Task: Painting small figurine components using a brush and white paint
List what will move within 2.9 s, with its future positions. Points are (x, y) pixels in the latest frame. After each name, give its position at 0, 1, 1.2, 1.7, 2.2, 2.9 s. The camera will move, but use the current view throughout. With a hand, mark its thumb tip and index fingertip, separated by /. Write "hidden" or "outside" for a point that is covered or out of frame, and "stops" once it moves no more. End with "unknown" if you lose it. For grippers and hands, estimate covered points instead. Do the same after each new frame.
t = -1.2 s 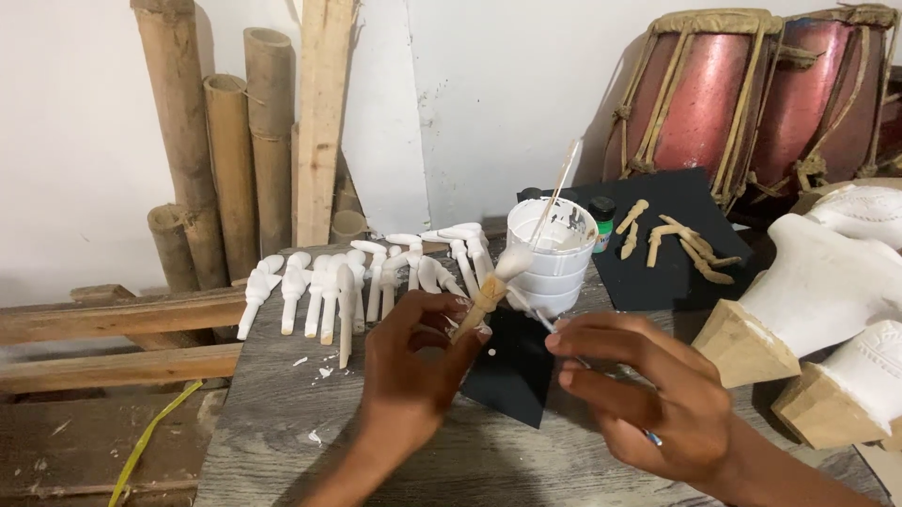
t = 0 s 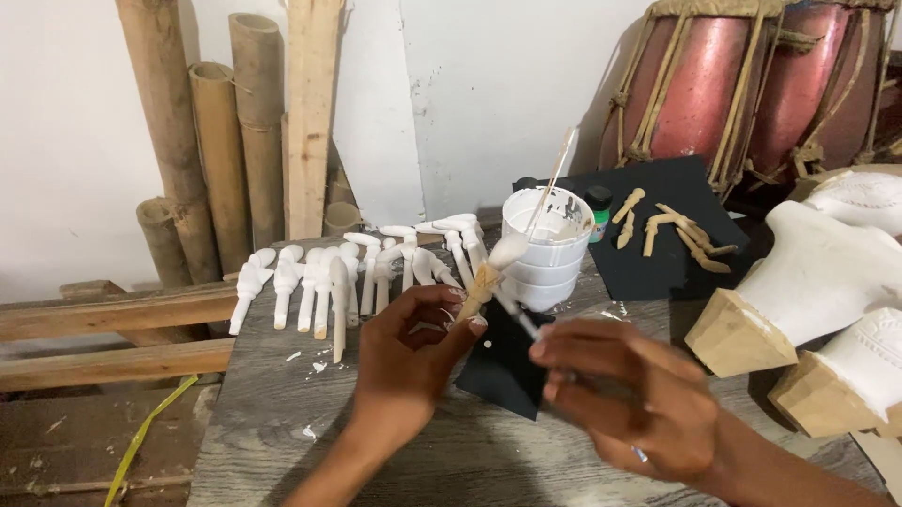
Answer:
left hand: (481, 329)/(467, 302) (476, 325)/(460, 302) (477, 325)/(462, 303) (474, 317)/(466, 301) (467, 315)/(466, 302) (463, 311)/(472, 303)
right hand: (545, 395)/(550, 396) (592, 367)/(562, 364) (570, 365)/(561, 375) (553, 387)/(557, 387) (566, 380)/(567, 380) (561, 386)/(553, 384)

